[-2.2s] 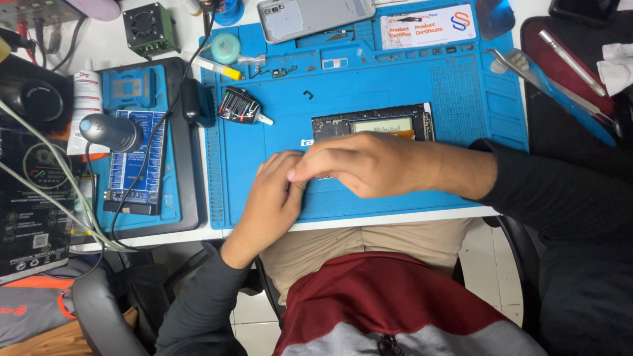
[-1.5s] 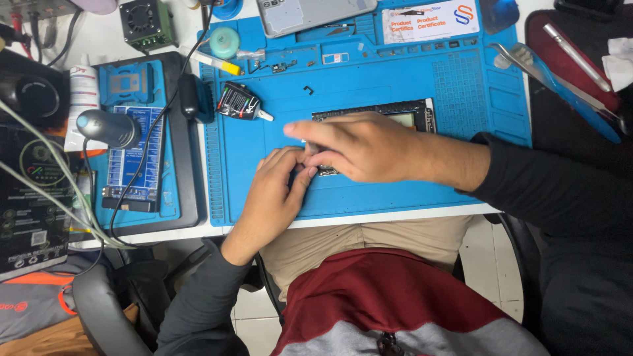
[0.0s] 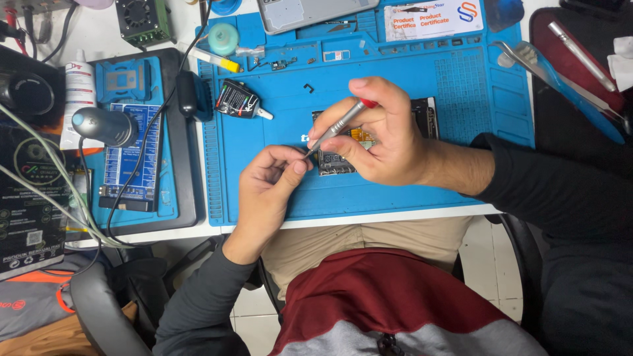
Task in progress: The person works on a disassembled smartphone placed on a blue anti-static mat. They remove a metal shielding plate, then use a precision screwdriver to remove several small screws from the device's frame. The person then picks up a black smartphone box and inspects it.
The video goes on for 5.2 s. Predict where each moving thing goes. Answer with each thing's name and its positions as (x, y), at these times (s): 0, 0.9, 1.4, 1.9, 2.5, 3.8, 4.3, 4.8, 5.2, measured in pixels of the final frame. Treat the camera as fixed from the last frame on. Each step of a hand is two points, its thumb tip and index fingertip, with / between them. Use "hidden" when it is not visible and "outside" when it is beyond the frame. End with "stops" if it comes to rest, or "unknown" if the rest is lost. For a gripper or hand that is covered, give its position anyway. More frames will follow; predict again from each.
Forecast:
silver precision screwdriver with red cap: (339, 126) (341, 129) (321, 146) (320, 127) (315, 132) (313, 127) (311, 138) (311, 134) (374, 60)
left hand: (302, 165)/(303, 159) (304, 165)/(304, 160) (305, 163)/(304, 145) (296, 163)/(299, 143) (310, 169)/(304, 140) (322, 177)/(315, 154) (323, 177)/(315, 154) (322, 179)/(316, 156) (320, 178)/(311, 140)
right hand: (326, 144)/(351, 87) (328, 146)/(357, 95) (322, 153)/(329, 103) (325, 140)/(319, 98) (322, 141)/(316, 120) (314, 139)/(298, 108) (316, 140)/(294, 121) (321, 132)/(295, 112) (377, 74)/(375, 67)

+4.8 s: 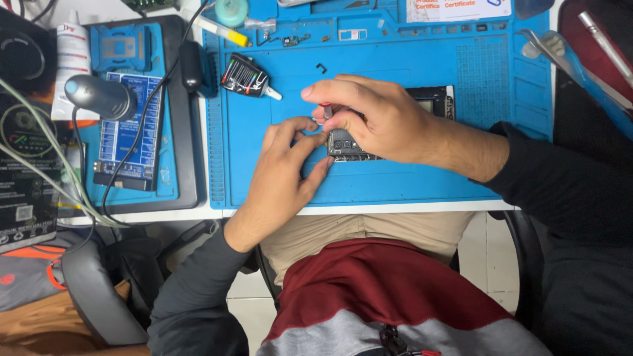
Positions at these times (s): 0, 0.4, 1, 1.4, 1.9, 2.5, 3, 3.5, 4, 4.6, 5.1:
silver precision screwdriver with red cap: (327, 112) (398, 36) (516, 51) stops
black smartphone with open back: (386, 125) (386, 125) (386, 125) (386, 125) (386, 125) (375, 137) (380, 138) (484, 30) (395, 71) (392, 83) (390, 83)
black printed packaging sheet: hidden (386, 160) (386, 160) (386, 160) (386, 160) hidden hidden (389, 139) (400, 131) stops
left hand: (329, 163)/(325, 139) (327, 162)/(321, 121) (335, 169)/(334, 116) (328, 65)/(343, 32) (343, 70)/(344, 35) (324, 48)/(341, 10) (333, 56)/(350, 36) (362, 129)/(375, 103) (390, 45)/(397, 11) (393, 65)/(397, 27) (391, 66)/(393, 27)
right hand: (332, 113)/(308, 89) (397, 53)/(395, 46) (420, 110)/(414, 73) (378, 45)/(369, 21) (375, 57)/(366, 31) (386, 179)/(366, 122) (386, 178)/(369, 103) (542, 9)/(450, 20) (432, 90)/(409, 65) (433, 90)/(422, 90) (433, 89)/(419, 90)

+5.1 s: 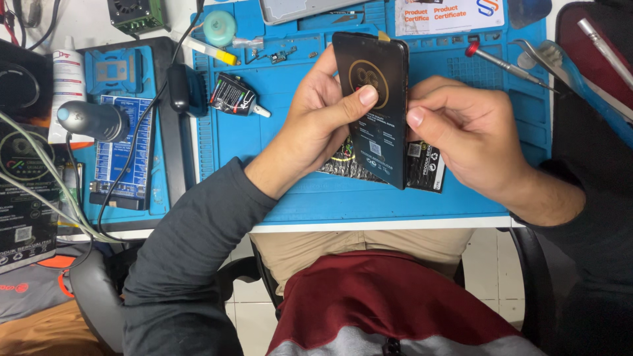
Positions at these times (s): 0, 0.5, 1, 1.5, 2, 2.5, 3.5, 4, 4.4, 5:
left hand: (371, 96)/(372, 55) (369, 94)/(369, 53) (364, 93)/(364, 52) (364, 93)/(364, 54) (364, 92)/(364, 55) (364, 94)/(364, 54) (366, 93)/(366, 52) (368, 92)/(367, 52) (367, 91)/(367, 53) (366, 83)/(362, 48)
right hand: (415, 116)/(402, 117) (415, 115)/(402, 115) (408, 115)/(396, 113) (408, 113)/(396, 113) (407, 113)/(395, 114) (408, 113)/(395, 114) (409, 112)/(399, 115) (412, 111)/(399, 114) (411, 110)/(400, 113) (408, 111)/(397, 98)

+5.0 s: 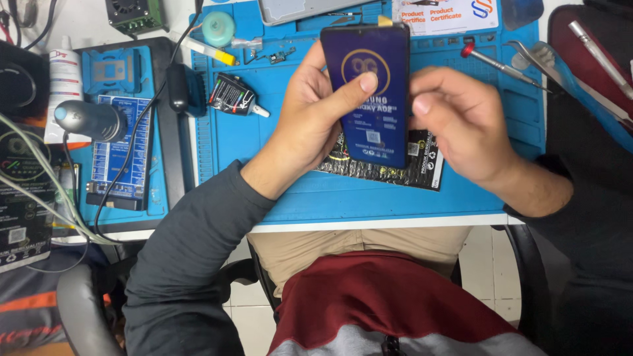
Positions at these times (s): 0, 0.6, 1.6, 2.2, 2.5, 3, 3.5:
black smartphone with open back: (370, 96) (357, 67) hidden (381, 98) (405, 120) (397, 128) (396, 130)
gray phone back cover: (312, 8) (312, 8) (370, 148) (363, 156) (363, 156) hidden hidden
left hand: (368, 80)/(364, 46) (340, 59)/(333, 33) unknown
right hand: (409, 108)/(399, 95) (405, 40)/(400, 10) (369, 163)/(356, 106) (398, 140)/(405, 65) (422, 166)/(427, 92) (415, 170)/(417, 97) (411, 177)/(416, 99)

